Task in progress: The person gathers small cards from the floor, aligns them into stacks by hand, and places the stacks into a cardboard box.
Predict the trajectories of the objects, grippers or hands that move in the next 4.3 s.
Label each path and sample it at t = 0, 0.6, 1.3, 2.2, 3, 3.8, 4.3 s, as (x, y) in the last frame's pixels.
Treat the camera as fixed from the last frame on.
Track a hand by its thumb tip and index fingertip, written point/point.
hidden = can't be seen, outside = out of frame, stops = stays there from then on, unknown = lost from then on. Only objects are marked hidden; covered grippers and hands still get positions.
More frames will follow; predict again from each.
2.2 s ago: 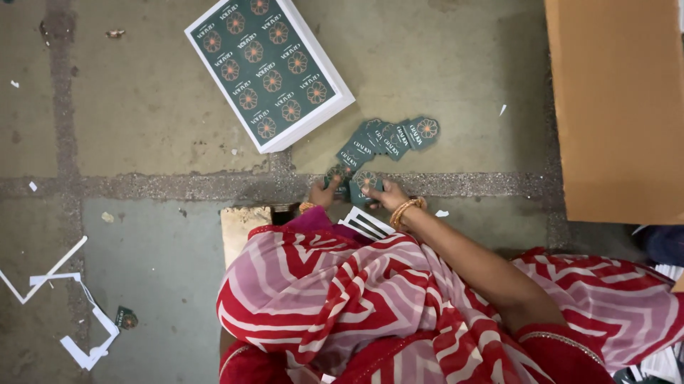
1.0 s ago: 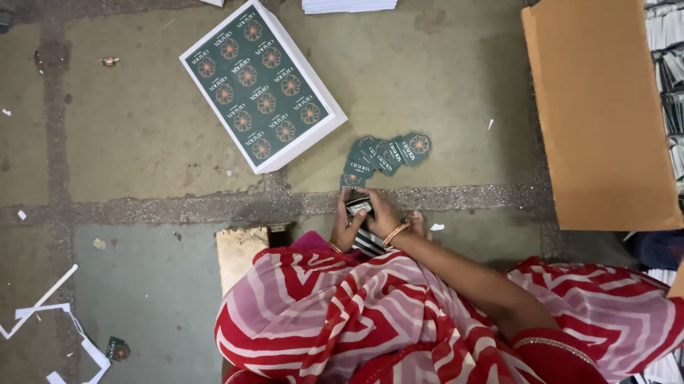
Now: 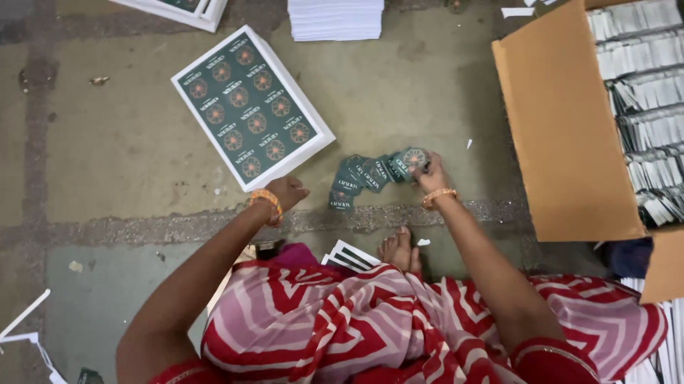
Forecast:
stack of small green cards: (413, 162) (397, 171) (393, 172) (423, 179) (431, 178) (418, 185) (418, 182)
bunch of loose green cards: (371, 172) (372, 167) (390, 151) hidden hidden hidden hidden
left hand: (311, 193)/(300, 187) (363, 175)/(351, 182) (398, 158)/(384, 161) (423, 155)/(420, 163) (423, 155)/(430, 154) (329, 177)/(320, 167) (336, 188)/(316, 184)
right hand: (411, 166)/(425, 148) (396, 175)/(406, 158) (400, 181)/(406, 159) (420, 198)/(437, 171) (418, 196)/(450, 159) (415, 201)/(433, 173) (418, 200)/(434, 174)

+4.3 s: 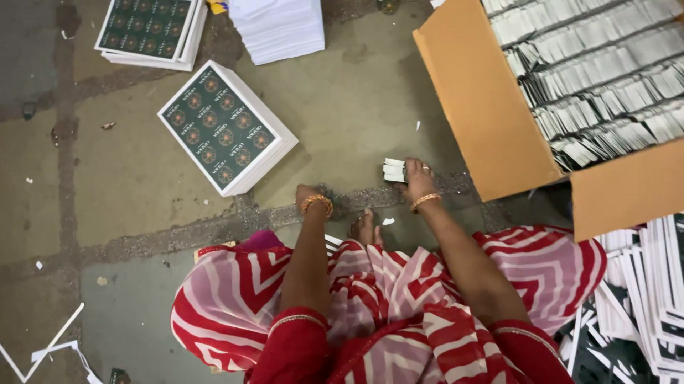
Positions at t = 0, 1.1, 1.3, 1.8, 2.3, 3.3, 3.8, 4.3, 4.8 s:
single green card: (324, 194) (382, 158) (404, 156) hidden hidden hidden hidden hidden hidden
left hand: (326, 192)/(307, 191) (374, 157)/(373, 155) (399, 157)/(398, 156) (395, 157)/(396, 162) (394, 158)/(395, 153) (401, 196)/(394, 167) (409, 193)/(378, 150) (413, 194)/(382, 155) (400, 180)/(393, 157)

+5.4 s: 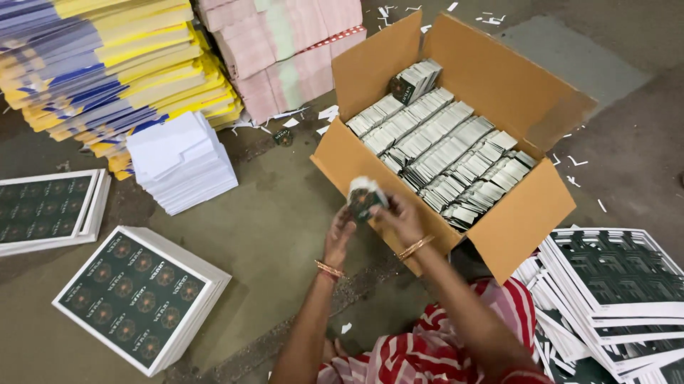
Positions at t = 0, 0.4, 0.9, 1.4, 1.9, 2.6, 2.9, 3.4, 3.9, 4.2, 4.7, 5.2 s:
stack of small green cards: (366, 199) (406, 89) (396, 85) stops
left hand: (351, 222)/(347, 209) (354, 289)/(337, 246) (355, 295)/(335, 253) (356, 297)/(335, 252) (355, 297)/(336, 254) (355, 296)/(334, 253) (356, 294)/(335, 253) (354, 294)/(334, 251) stops
right hand: (374, 208)/(377, 193) (401, 102)/(421, 86) (393, 97)/(411, 79) (386, 101)/(407, 68) (384, 101)/(400, 66) (381, 101)/(395, 73) (383, 102)/(394, 72) (384, 104)/(429, 76) (377, 99)/(419, 91) (381, 97)/(420, 70) (372, 100)/(409, 97) (376, 92)/(412, 67)

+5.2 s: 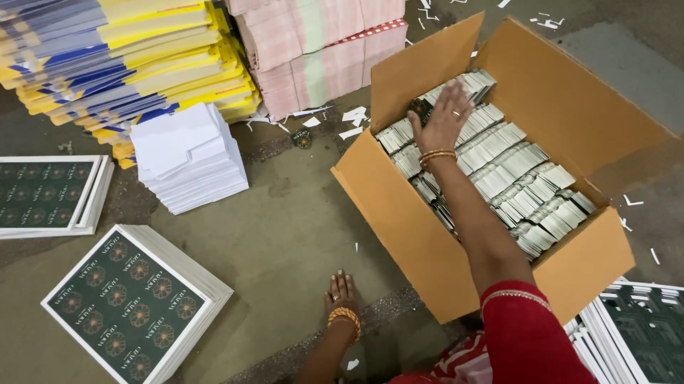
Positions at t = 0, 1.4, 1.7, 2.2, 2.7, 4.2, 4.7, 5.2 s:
sheaf of green printed sheets: (125, 305) (125, 305) (152, 294) (156, 289) (216, 288) (314, 286) (323, 289) (320, 294)
left hand: (362, 325)/(345, 275) (158, 347)/(155, 338) (188, 339)/(181, 342) (176, 321)/(184, 330) (276, 297)/(277, 313) (257, 312)/(250, 300) (261, 297)/(246, 283) (265, 297)/(242, 275)
right hand: (407, 113)/(452, 87) (401, 283)/(405, 271) (380, 293)/(382, 278) (388, 294)/(390, 279) (350, 308)/(349, 296) (370, 264)/(371, 248) (381, 262)/(383, 236) (389, 248)/(390, 229)

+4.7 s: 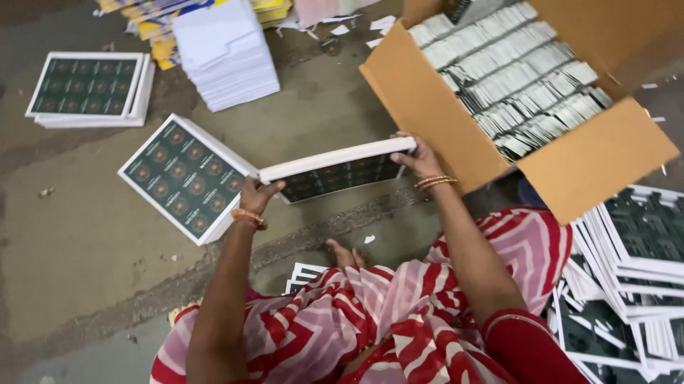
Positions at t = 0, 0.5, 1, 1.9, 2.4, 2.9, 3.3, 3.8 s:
left hand: (282, 185)/(269, 174) (286, 183)/(266, 167) (273, 160)/(275, 163) (277, 167)/(278, 168) (278, 172)/(284, 169) (301, 199)/(296, 186) (299, 199)/(294, 189) (298, 199)/(290, 190)
right hand: (393, 158)/(397, 135) (401, 143)/(404, 130) (405, 134)/(400, 138) (345, 159)/(361, 119) (331, 177)/(346, 160) (329, 179)/(344, 162) stops

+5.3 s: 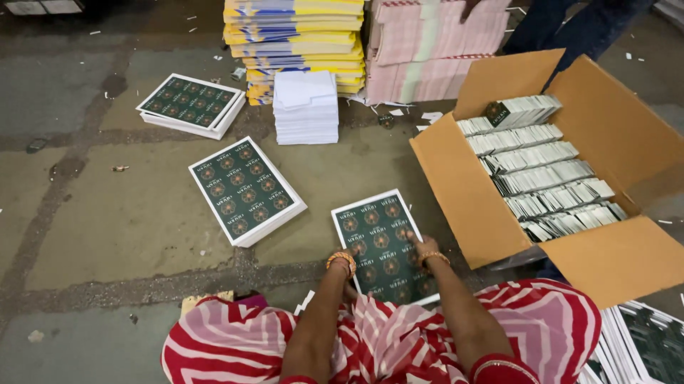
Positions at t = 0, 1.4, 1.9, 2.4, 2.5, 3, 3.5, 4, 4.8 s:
sheaf of green printed sheets: (385, 252) (378, 257) (377, 260) (389, 274) (388, 276) (397, 270) (397, 261) (391, 261) (398, 264)
left hand: (358, 241)/(353, 248) (329, 256)/(341, 248) (362, 253)/(332, 245) (360, 248)/(343, 249) (361, 250)/(341, 250) (360, 235)/(356, 233) (359, 235)/(363, 233) (357, 234)/(362, 235) (357, 226)/(369, 233)
right hand: (407, 231)/(410, 239) (405, 251)/(413, 256) (389, 240)/(396, 228) (354, 235)/(355, 227) (354, 234)/(356, 231) (357, 222)/(364, 224) (358, 215)/(366, 223) (356, 211)/(367, 226) (363, 209)/(371, 209)

